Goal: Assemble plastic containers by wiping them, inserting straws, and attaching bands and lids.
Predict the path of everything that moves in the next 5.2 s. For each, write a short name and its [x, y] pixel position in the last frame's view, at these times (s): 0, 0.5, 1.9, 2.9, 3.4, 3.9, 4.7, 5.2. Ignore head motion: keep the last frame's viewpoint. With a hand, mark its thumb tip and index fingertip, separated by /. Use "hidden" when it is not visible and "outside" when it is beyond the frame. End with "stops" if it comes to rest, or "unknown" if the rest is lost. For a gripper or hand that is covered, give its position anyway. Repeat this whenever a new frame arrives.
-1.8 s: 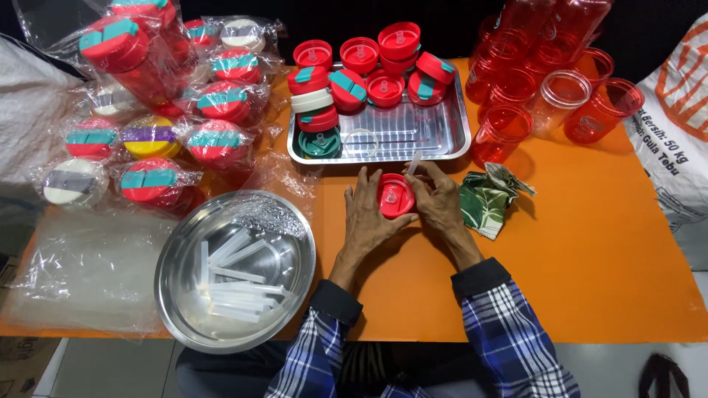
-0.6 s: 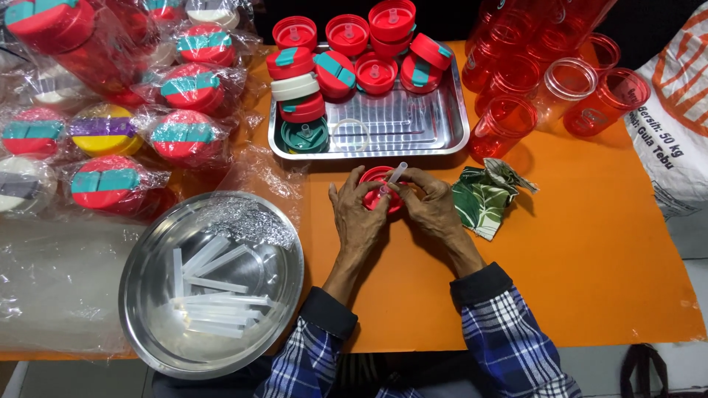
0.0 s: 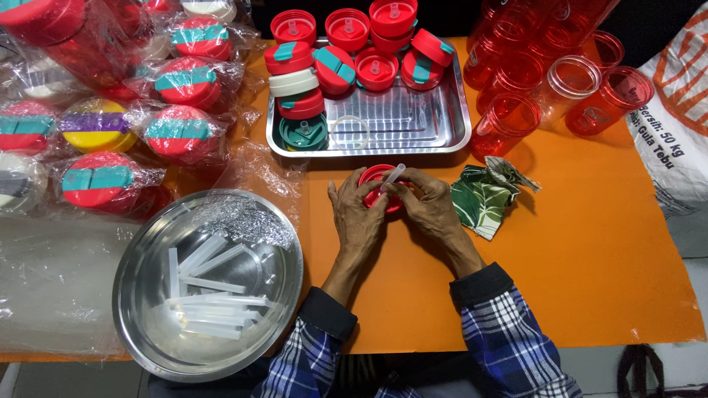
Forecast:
red lid with teal flaps: [382, 186] [381, 187] [384, 188] [381, 187] [381, 187] [384, 190] [387, 194] [391, 199]
left hand: [388, 196]/[384, 186] [387, 195]/[383, 187] [391, 194]/[383, 186] [384, 198]/[384, 191] [385, 197]/[386, 191] [386, 197]/[384, 190] [391, 204]/[386, 193] [406, 230]/[374, 176]
right hand: [386, 182]/[383, 177] [384, 183]/[379, 171] [392, 184]/[393, 154] [388, 184]/[381, 177] [390, 184]/[390, 181] [383, 188]/[387, 176] [391, 197]/[398, 177] [446, 220]/[482, 197]

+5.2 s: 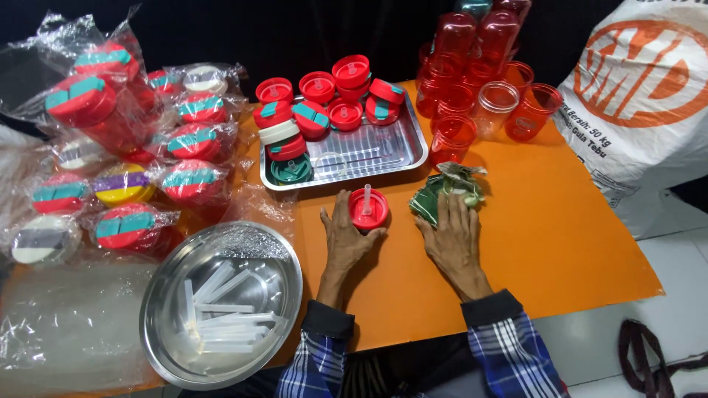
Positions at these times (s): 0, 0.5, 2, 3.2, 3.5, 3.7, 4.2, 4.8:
translucent plastic straw: [367, 198] [364, 192] [373, 194] [388, 183] [390, 186] [384, 190] [385, 193] [384, 199]
green leaf-patterned cloth: [445, 191] [400, 237] [384, 182] [372, 199] [369, 199] [394, 180] [396, 191] [404, 190]
left hand: [384, 234]/[350, 192] [383, 230]/[347, 197] [368, 216]/[345, 193] [364, 215]/[352, 194] [376, 218]/[347, 188] [372, 217]/[348, 190] [350, 206]/[357, 193] [341, 198]/[367, 200]
right hand: [415, 219]/[441, 195] [400, 256]/[410, 207] [403, 188]/[395, 177] [390, 203]/[380, 191] [388, 205]/[379, 195] [412, 185]/[404, 175] [403, 190]/[401, 178] [408, 183]/[402, 173]

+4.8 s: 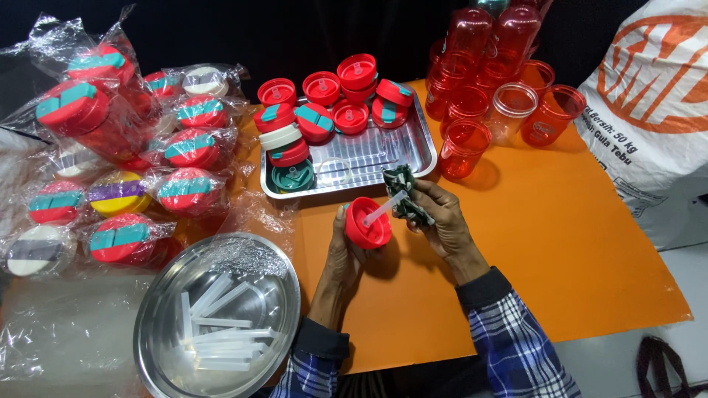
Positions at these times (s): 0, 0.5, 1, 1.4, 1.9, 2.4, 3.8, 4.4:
red lid with teal flaps: [367, 223] [367, 226] [365, 216] [366, 216] [371, 219] [378, 228] [389, 232] [388, 235]
translucent plastic straw: [384, 208] [386, 211] [384, 191] [391, 191] [388, 194] [397, 203] [388, 225] [386, 227]
green leaf-patterned cloth: [406, 197] [388, 216] [372, 205] [374, 203] [395, 194] [380, 206] [471, 224] [482, 214]
left hand: [338, 207]/[366, 207] [336, 207]/[365, 211] [343, 208]/[361, 198] [371, 227]/[349, 202] [374, 230]/[356, 207] [388, 242]/[369, 208] [404, 258]/[374, 209] [407, 263]/[374, 212]
right hand: [410, 191]/[403, 181] [393, 211]/[388, 204] [386, 212]/[379, 200] [389, 211]/[381, 204] [398, 196]/[397, 192] [385, 216]/[381, 207] [486, 224]/[494, 215] [470, 226]/[482, 219]

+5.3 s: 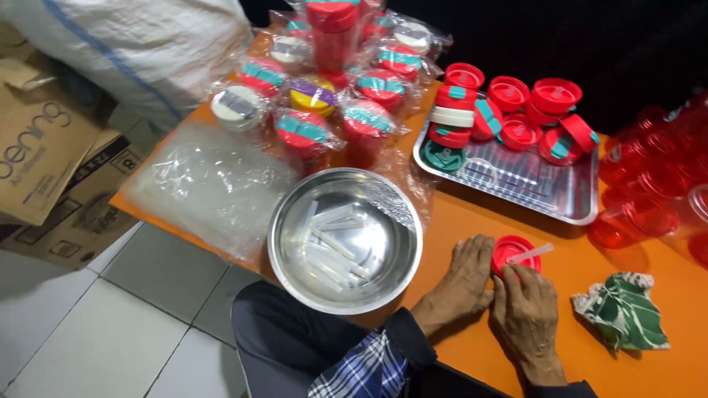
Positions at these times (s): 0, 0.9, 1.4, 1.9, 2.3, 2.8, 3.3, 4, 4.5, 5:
translucent plastic straw: [531, 253] [531, 253] [531, 253] [531, 253] [531, 253] [531, 253] [526, 244] [527, 240] [524, 238] [520, 242]
left hand: [496, 289]/[492, 242] [494, 295]/[482, 255] [495, 294]/[486, 257] [487, 296]/[482, 277] [491, 289]/[496, 250] [487, 293]/[492, 255] [484, 294]/[495, 259] [505, 277]/[510, 244] [504, 275]/[507, 244] [520, 282]/[496, 217]
right hand: [499, 278]/[503, 266] [498, 277]/[499, 260] [498, 277]/[500, 259] [509, 276]/[517, 264] [509, 272]/[542, 258] [503, 274]/[537, 257] [502, 275]/[535, 261] [510, 245]/[521, 234] [507, 244]/[514, 239] [548, 252]/[542, 244]

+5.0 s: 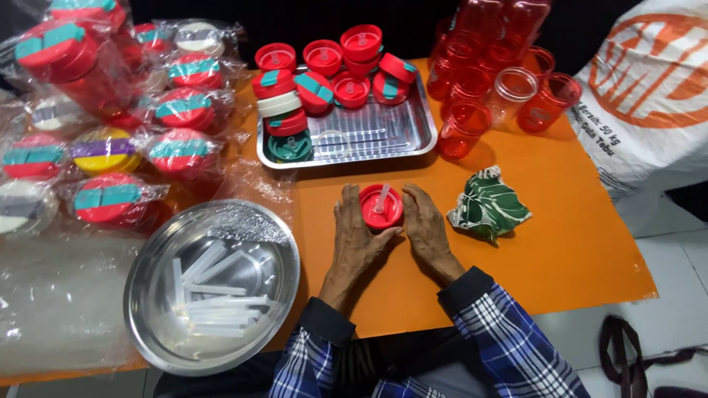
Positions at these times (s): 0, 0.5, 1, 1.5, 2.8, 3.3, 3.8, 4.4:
red lid with teal flaps: [379, 207] [380, 209] [378, 210] [367, 207] [375, 163] [380, 182] [383, 183] [374, 178]
translucent plastic straw: [382, 198] [381, 201] [379, 202] [359, 195] hidden hidden hidden hidden
red transparent tumbler: [462, 130] [462, 130] [471, 135] [427, 186] [378, 210] [382, 216] [381, 212] [369, 205]
left hand: [401, 231]/[356, 184] [405, 231]/[360, 185] [400, 230]/[362, 194] [395, 224]/[342, 190] [396, 194]/[383, 132] [397, 214]/[385, 158] [403, 216]/[371, 149] [400, 210]/[340, 156]
right hand: [406, 195]/[405, 188] [438, 156]/[487, 132] [451, 132]/[492, 113] [406, 202]/[452, 161] [353, 223]/[386, 178] [361, 223]/[386, 180] [371, 223]/[388, 174] [403, 193]/[420, 155]

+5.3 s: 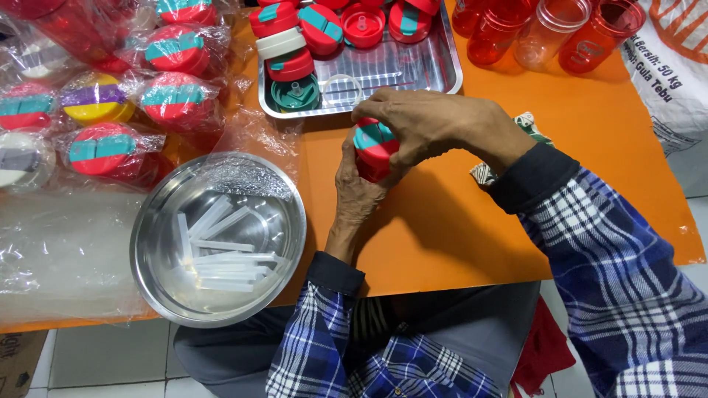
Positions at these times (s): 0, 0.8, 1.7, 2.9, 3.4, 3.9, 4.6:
right hand: [397, 165]/[359, 120] [376, 173]/[374, 115] [400, 176]/[369, 118] [390, 165]/[394, 124] [417, 177]/[367, 88] [407, 181]/[364, 120] [408, 188]/[377, 99]

